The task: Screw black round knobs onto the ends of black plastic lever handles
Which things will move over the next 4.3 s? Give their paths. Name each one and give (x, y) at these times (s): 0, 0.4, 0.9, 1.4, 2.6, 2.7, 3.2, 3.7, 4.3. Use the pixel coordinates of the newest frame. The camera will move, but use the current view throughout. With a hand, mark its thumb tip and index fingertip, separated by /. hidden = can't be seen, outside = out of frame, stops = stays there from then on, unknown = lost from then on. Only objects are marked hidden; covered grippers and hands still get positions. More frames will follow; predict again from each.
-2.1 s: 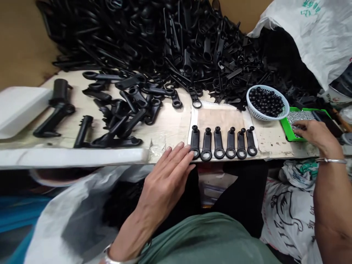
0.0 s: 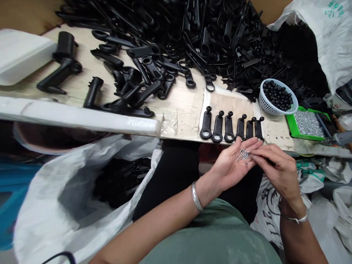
handful of small silver screws: (243, 155) (243, 157) (242, 156) (241, 152) (240, 155) (240, 154) (238, 152) (235, 150) (235, 150)
left hand: (239, 138)/(255, 138) (240, 140)/(257, 142) (239, 138)/(255, 141) (234, 133)/(251, 133) (236, 135)/(253, 137) (236, 134)/(253, 136) (231, 132)/(250, 133) (225, 131)/(244, 130) (227, 131)/(245, 130)
right hand: (256, 157)/(251, 155) (271, 121)/(271, 120) (264, 117)/(263, 116) (261, 143)/(256, 142) (261, 116)/(259, 120) (260, 116)/(257, 120) (259, 119)/(258, 118) (243, 158)/(239, 157) (255, 132)/(256, 133)

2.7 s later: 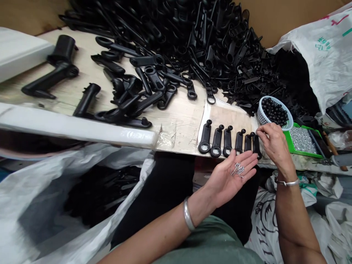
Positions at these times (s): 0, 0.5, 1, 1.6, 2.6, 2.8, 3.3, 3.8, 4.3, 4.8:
handful of small silver screws: (238, 169) (237, 167) (233, 165) (233, 165) (233, 168) (231, 166) (233, 164) (230, 164) (227, 162) (225, 163)
left hand: (235, 149)/(251, 151) (230, 146)/(249, 148) (224, 146)/(242, 144) (226, 145)/(243, 145) (230, 148)/(246, 150) (229, 147)/(245, 148) (224, 145)/(243, 144) (222, 143)/(242, 143) (220, 141)/(238, 140) (219, 141)/(238, 140)
right hand: (258, 131)/(256, 135) (258, 135)/(256, 133) (241, 174)/(237, 173) (254, 148)/(255, 149) (247, 130)/(241, 130) (260, 131)/(253, 129) (244, 161)/(237, 157) (238, 165)/(232, 163) (239, 151)/(237, 154) (244, 148)/(240, 147)

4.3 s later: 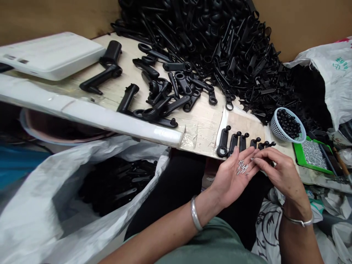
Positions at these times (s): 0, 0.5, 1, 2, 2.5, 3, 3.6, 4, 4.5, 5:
right hand: (255, 158)/(253, 161) (259, 156)/(256, 154) (258, 158)/(254, 152) (250, 132)/(247, 131) (248, 136)/(241, 131) (247, 135)/(241, 133) (257, 143)/(251, 139) (245, 174)/(241, 175) (248, 172)/(247, 175) (253, 159)/(248, 159)

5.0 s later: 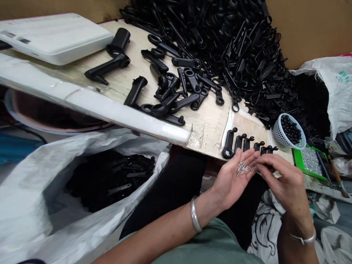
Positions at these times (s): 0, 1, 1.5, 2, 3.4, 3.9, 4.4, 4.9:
left hand: (238, 149)/(255, 150) (231, 144)/(251, 144) (234, 146)/(254, 146) (235, 147)/(254, 146) unknown
right hand: (259, 163)/(255, 163) (253, 161)/(251, 161) (256, 145)/(253, 148) (239, 125)/(238, 130) (285, 212)/(279, 211) (293, 207)/(290, 206) (305, 204)/(303, 204) (292, 195)/(289, 195)

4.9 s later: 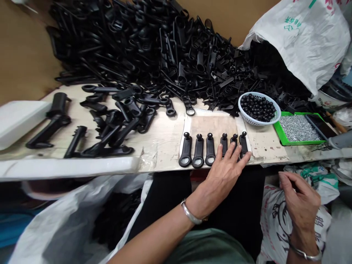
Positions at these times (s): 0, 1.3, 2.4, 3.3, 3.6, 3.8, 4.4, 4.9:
gray electric screwdriver: (342, 139) (342, 139) (342, 139) (334, 143) (301, 121) (289, 114) (282, 109) (282, 113)
left hand: (231, 164)/(249, 152) (239, 169)/(244, 163) (236, 169)/(249, 159) (238, 175)/(251, 160) (240, 178)/(252, 161) stops
right hand: (281, 176)/(280, 177) (273, 178)/(270, 178) (307, 171)/(307, 172) outside/(337, 125) (291, 110)/(296, 107) (278, 102)/(286, 101) (267, 100)/(276, 100) (272, 103)/(282, 103)

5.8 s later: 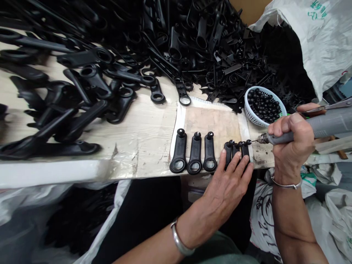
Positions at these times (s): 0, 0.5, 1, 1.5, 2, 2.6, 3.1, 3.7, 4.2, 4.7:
gray electric screwdriver: (313, 128) (312, 129) (313, 128) (310, 128) (302, 124) (316, 122) (306, 125) (299, 121) (294, 122) (295, 121)
left hand: (242, 184)/(255, 166) (241, 182)/(253, 165) (242, 183)/(254, 165) (242, 182)/(253, 165) (241, 179)/(253, 165) (242, 182)/(254, 165) (243, 180)/(254, 164) (242, 182)/(253, 164) (246, 178)/(253, 163) (245, 181)/(254, 164)
right hand: (291, 111)/(301, 110) (286, 113)/(299, 111) (291, 113)/(303, 111) (288, 115)/(300, 110) (274, 111)/(281, 124) (289, 113)/(303, 103) (279, 115)/(292, 107) (268, 116)/(280, 110) (254, 119)/(266, 119) (267, 124)/(273, 109)

